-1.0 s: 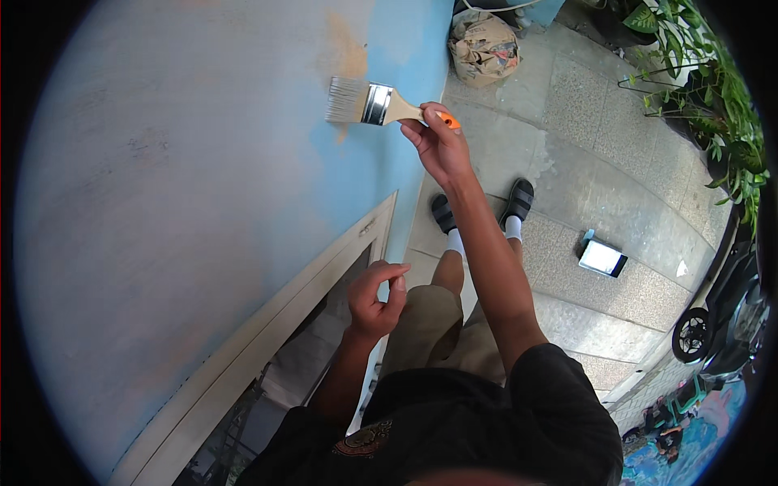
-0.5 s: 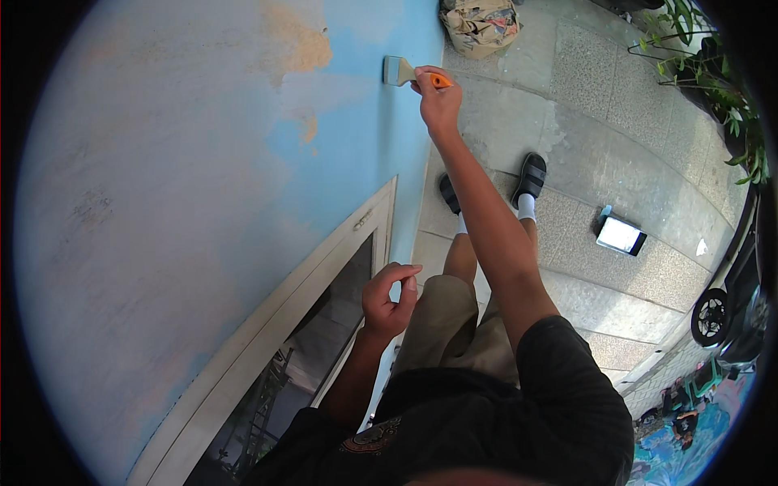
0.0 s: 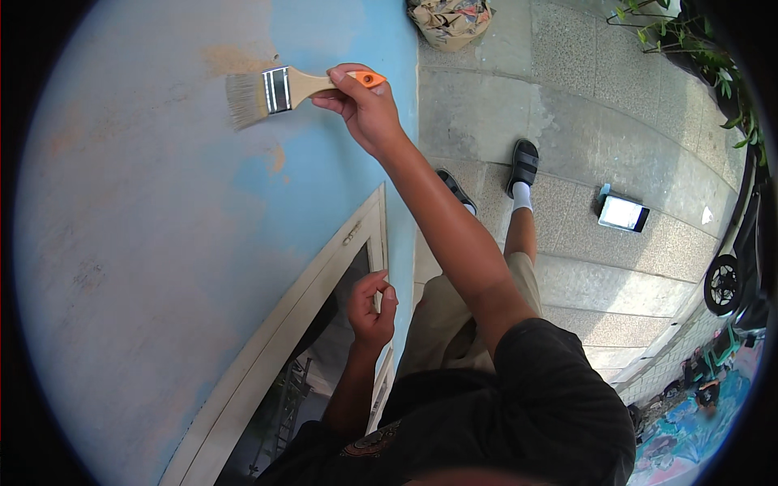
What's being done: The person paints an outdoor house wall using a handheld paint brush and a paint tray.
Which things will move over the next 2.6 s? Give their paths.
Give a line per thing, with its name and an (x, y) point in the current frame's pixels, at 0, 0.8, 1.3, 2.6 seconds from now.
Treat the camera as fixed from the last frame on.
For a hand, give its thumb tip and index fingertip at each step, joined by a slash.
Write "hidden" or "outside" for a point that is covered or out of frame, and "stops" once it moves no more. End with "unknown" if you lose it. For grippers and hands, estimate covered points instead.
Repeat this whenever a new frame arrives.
paint brush with orange-tipped wooden handle: (298, 89) (320, 61) (259, 134) (406, 57)
left hand: (390, 290)/(381, 272) (398, 288)/(398, 276) (404, 290)/(405, 279) (403, 290)/(405, 281)
right hand: (343, 71)/(335, 71) (359, 50)/(353, 50) (268, 136)/(270, 126) (417, 49)/(414, 50)

